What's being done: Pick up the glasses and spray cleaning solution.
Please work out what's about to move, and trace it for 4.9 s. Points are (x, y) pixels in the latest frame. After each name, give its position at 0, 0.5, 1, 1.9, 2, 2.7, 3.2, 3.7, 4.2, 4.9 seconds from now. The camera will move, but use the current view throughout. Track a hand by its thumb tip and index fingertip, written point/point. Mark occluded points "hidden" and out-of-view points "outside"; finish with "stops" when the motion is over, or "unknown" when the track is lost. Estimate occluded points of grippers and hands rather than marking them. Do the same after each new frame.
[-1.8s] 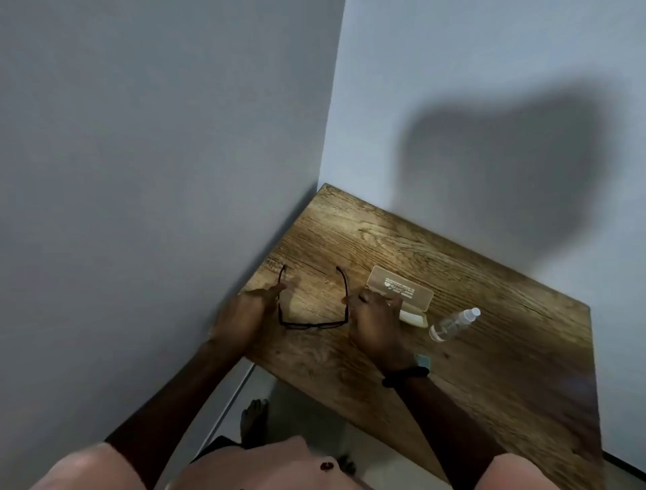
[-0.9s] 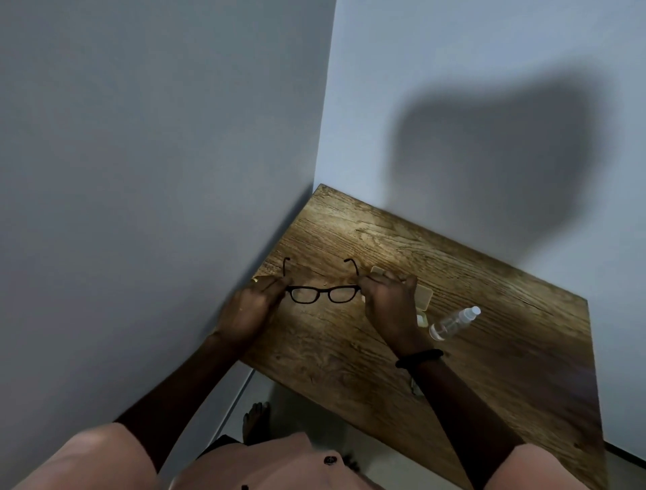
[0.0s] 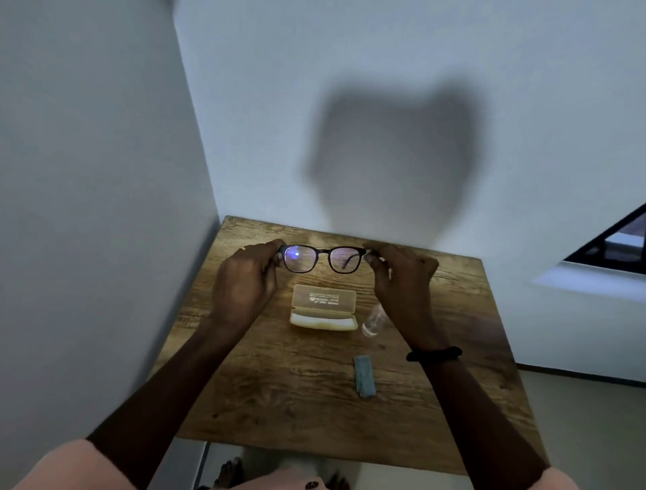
black-framed glasses: (323, 254) (357, 245) (361, 246) (339, 252) (336, 253) (366, 290) (361, 302) (357, 305) (352, 297) (354, 298)
small clear spray bottle: (374, 320) (374, 320) (380, 318) (389, 307) (396, 309) (391, 338) (360, 357) (348, 373) (407, 362) (404, 365)
left hand: (270, 256)/(283, 249) (303, 246)/(313, 248) (312, 246)/(320, 242) (288, 256)/(298, 257) (285, 259)/(296, 259) (318, 288)/(327, 283) (311, 304)/(320, 292) (304, 307)/(312, 296) (298, 299)/(308, 289) (299, 300)/(310, 293)
right hand: (372, 256)/(365, 245) (417, 316)/(428, 302) (367, 329)/(391, 294) (379, 310)/(406, 277) (386, 311)/(415, 277) (376, 348)/(388, 294) (338, 354)/(347, 318) (325, 368)/(335, 328) (380, 353)/(402, 318) (377, 356)/(400, 323)

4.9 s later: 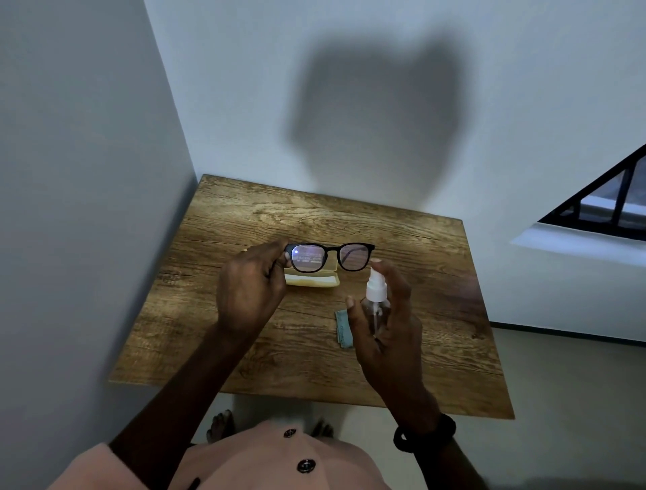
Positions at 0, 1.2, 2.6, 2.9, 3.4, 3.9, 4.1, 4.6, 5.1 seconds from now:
black-framed glasses: (332, 251) (321, 259) (343, 231) (332, 226) (339, 230) (344, 239) stops
small clear spray bottle: (376, 305) (358, 270) (389, 278) (383, 288) (344, 293) (341, 292) (341, 291) (378, 290) (377, 291)
left hand: (277, 253)/(288, 246) (303, 259)/(311, 243) (301, 247)/(305, 237) (281, 234)/(282, 225) (281, 235)/(290, 221) (290, 241)/(298, 227) stops
right hand: (351, 301)/(373, 266) (352, 272)/(355, 268) (369, 259)/(385, 248) (363, 275)/(384, 250) (317, 291)/(333, 248) (317, 288)/(332, 254) (317, 287)/(333, 250) (354, 283)/(376, 251) (355, 282)/(372, 257)

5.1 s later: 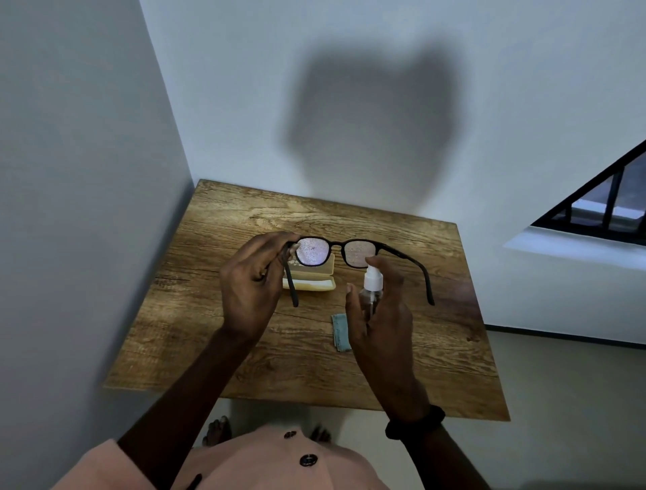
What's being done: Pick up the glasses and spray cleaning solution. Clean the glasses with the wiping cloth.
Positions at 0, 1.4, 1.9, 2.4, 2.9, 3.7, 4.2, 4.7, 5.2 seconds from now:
black-framed glasses: (336, 245) (322, 238) (324, 230) (329, 231) (331, 237) (328, 242) (329, 241) (322, 241) (311, 241)
light blue wiping cloth: (340, 332) (340, 332) (340, 332) (340, 332) (338, 332) (343, 319) (319, 277) (303, 237) (288, 251)
left hand: (284, 247)/(291, 233) (270, 241)/(278, 230) (274, 231)/(281, 220) (278, 231)/(286, 220) (278, 236)/(289, 225) (273, 239)/(283, 230) (274, 239)/(284, 229) (273, 238)/(283, 226) (257, 240)/(271, 225)
right hand: (350, 286)/(367, 262) (366, 273)/(373, 271) (358, 277)/(368, 274) (355, 325)/(356, 320) (340, 328)/(347, 324) (350, 319)/(347, 312) (326, 286)/(330, 262) (314, 242)/(311, 234) (299, 251)/(292, 247)

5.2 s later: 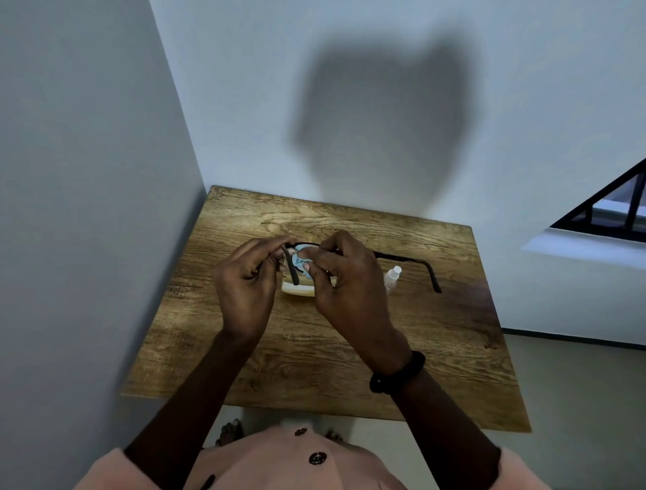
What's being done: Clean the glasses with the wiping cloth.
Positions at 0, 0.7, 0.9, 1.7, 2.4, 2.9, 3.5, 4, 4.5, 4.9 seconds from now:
light blue wiping cloth: (303, 261) (321, 255) (323, 261) (319, 265) (319, 276) (316, 265) (358, 248) (345, 254) (358, 259) (343, 257)
left hand: (270, 250)/(285, 235) (284, 249)/(298, 236) (283, 250)/(298, 237) (279, 254)/(291, 241) (275, 252)/(288, 240) (275, 255)/(285, 244) (276, 254)/(278, 242) (278, 252)/(287, 239) (276, 254)/(284, 244) (281, 254)/(291, 241)
right hand: (314, 260)/(306, 256) (332, 251)/(329, 247) (320, 254)/(317, 251) (310, 254)/(312, 257) (319, 271)/(321, 272) (306, 258)/(303, 250) (360, 256)/(363, 252) (357, 263)/(344, 249) (359, 272)/(356, 262) (354, 261)/(346, 247)

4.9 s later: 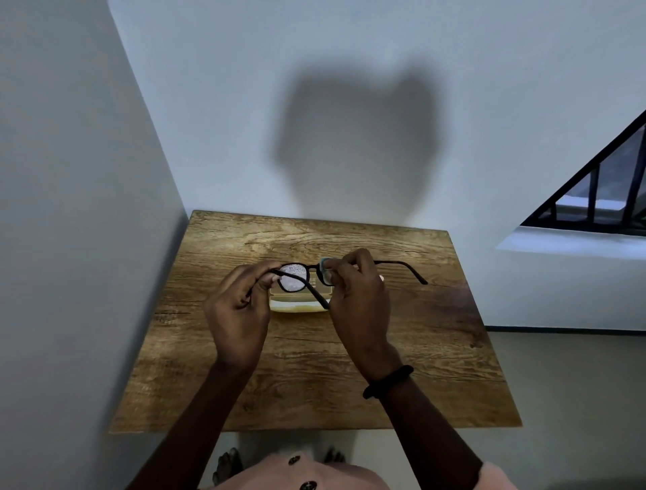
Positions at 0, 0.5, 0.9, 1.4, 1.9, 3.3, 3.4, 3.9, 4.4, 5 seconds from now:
black-framed glasses: (313, 268) (309, 271) (312, 268) (306, 274) (324, 275) (319, 272) (316, 271) (325, 268) (318, 309) (325, 293)
light blue wiping cloth: (326, 271) (334, 276) (329, 268) (329, 285) (314, 279) (390, 242) (392, 248) (323, 281) (352, 311) (371, 273)
left hand: (265, 273)/(274, 260) (262, 273)/(270, 259) (265, 273)/(272, 261) (263, 274)/(266, 262) (288, 280)/(288, 264) (302, 285)/(299, 277) (300, 283)/(297, 274) (317, 292)/(314, 284) (281, 276)/(298, 283) (284, 284)/(281, 278)
right hand: (337, 273)/(328, 261) (344, 286)/(336, 274) (336, 269)/(328, 260) (338, 288)/(326, 280) (329, 265)/(329, 255) (384, 253)/(381, 237) (386, 260)/(384, 243) (315, 292)/(319, 275) (353, 321)/(349, 307) (367, 282)/(367, 272)

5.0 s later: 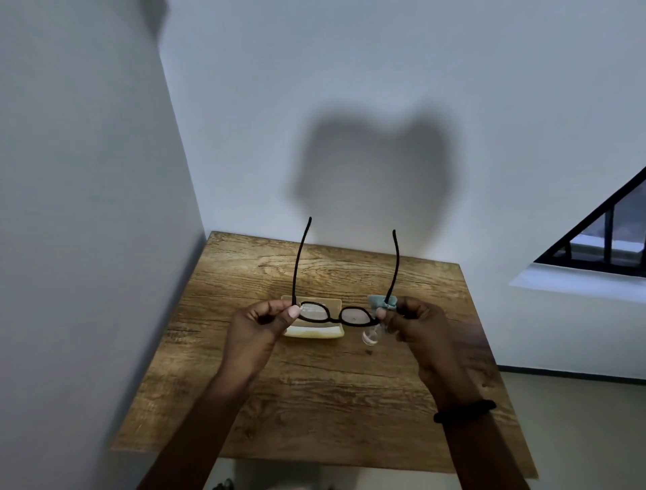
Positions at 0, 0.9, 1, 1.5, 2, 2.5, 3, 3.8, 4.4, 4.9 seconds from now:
black-framed glasses: (335, 320) (323, 295) (323, 298) (317, 309) (326, 313) (317, 318) (314, 326) (349, 317) (337, 296) (329, 300)
light blue wiping cloth: (382, 303) (314, 308) (314, 308) (349, 299) (383, 287) (371, 281) (317, 331) (355, 309) (355, 287) (340, 297)
left hand: (296, 309)/(294, 303) (304, 312)/(299, 311) (301, 312)/(298, 310) (308, 311)/(303, 307) (305, 311)/(307, 305) (290, 305)/(285, 310) (284, 305)/(284, 313) (300, 318)/(315, 305) (289, 305)/(294, 293) (287, 303)/(294, 291)
right hand: (377, 312)/(378, 302) (311, 311)/(317, 307) (309, 310)/(317, 310) (348, 293)/(345, 290) (389, 277)/(376, 273) (368, 289)/(371, 272) (324, 341)/(319, 322) (346, 324)/(345, 310) (349, 286)/(351, 279) (352, 292)/(344, 279)

